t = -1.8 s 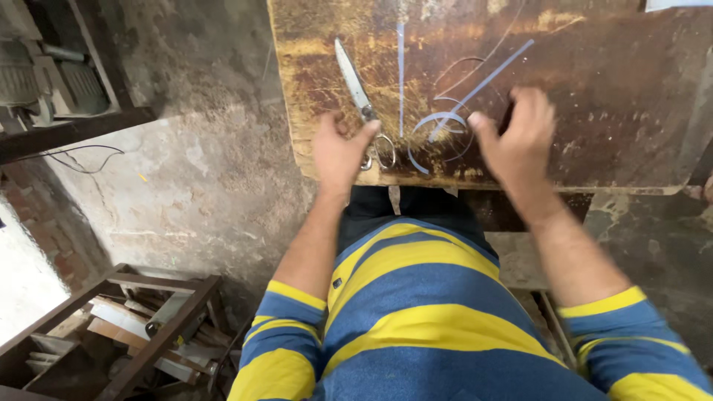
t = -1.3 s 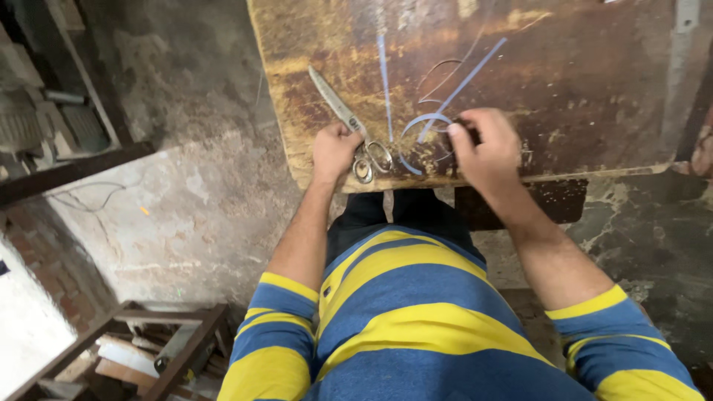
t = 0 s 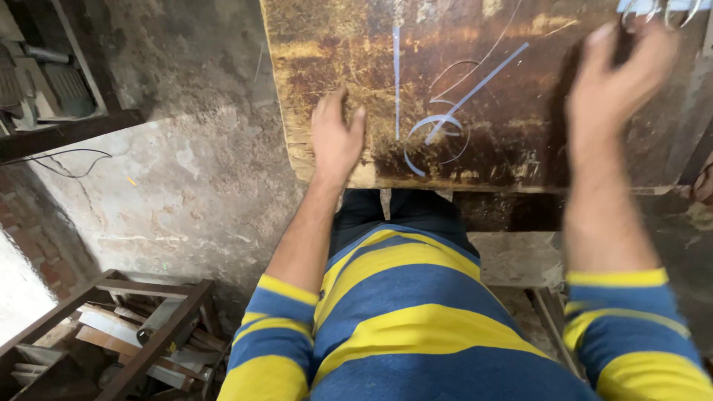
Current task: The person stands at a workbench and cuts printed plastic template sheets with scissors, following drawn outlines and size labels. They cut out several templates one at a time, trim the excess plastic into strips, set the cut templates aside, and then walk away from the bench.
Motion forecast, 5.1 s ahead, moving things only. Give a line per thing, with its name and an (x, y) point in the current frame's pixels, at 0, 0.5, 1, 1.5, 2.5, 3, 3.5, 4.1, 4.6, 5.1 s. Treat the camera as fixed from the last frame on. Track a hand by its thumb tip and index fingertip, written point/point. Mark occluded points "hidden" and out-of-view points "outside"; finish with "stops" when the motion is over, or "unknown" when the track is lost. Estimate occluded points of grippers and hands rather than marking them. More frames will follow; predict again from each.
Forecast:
bunch of pale blue plastic strips: (448, 117) (436, 108) (398, 87) (467, 64) (523, 100) (510, 103) (507, 101) (284, 183) (136, 320) (84, 359)
straight pale blue plastic strip: (397, 80) (414, 51) (417, 55) (419, 60) (413, 66) (417, 67) (413, 70) hidden hidden hidden
left hand: (366, 102)/(342, 77) (427, 95)/(421, 52) (379, 84)/(397, 51) (335, 97)/(337, 86) (431, 64)/(429, 50) (447, 74)/(382, 17) (426, 53)/(424, 56) (300, 169)/(295, 151) (147, 301)/(144, 298) (88, 347)/(85, 345)
right hand: (616, 8)/outside (398, 84)/(484, 42) (395, 68)/(406, 60) (461, 47)/(470, 34) (513, 79)/(520, 71) (498, 79)/(508, 71) (495, 80)/(506, 69) (268, 186)/(265, 178) (146, 321)/(143, 319) (88, 364)/(90, 362)

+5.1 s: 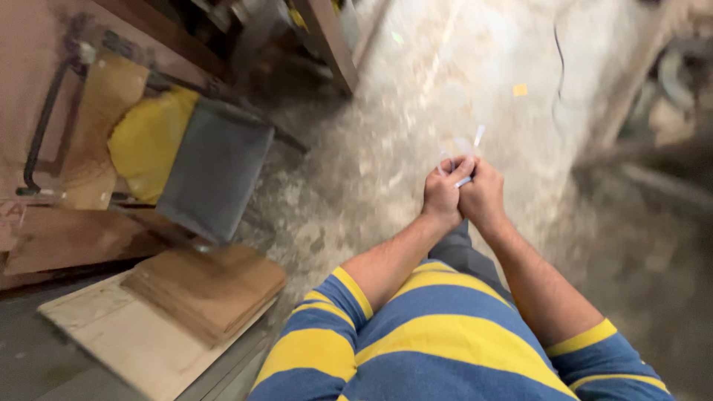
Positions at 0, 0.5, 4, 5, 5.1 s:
bunch of pale blue plastic strips: (465, 165) (424, 7) hidden hidden hidden
left hand: (468, 154)/(473, 151) outside outside outside outside
right hand: (453, 161)/(451, 157) outside (304, 360)/(302, 350) outside outside

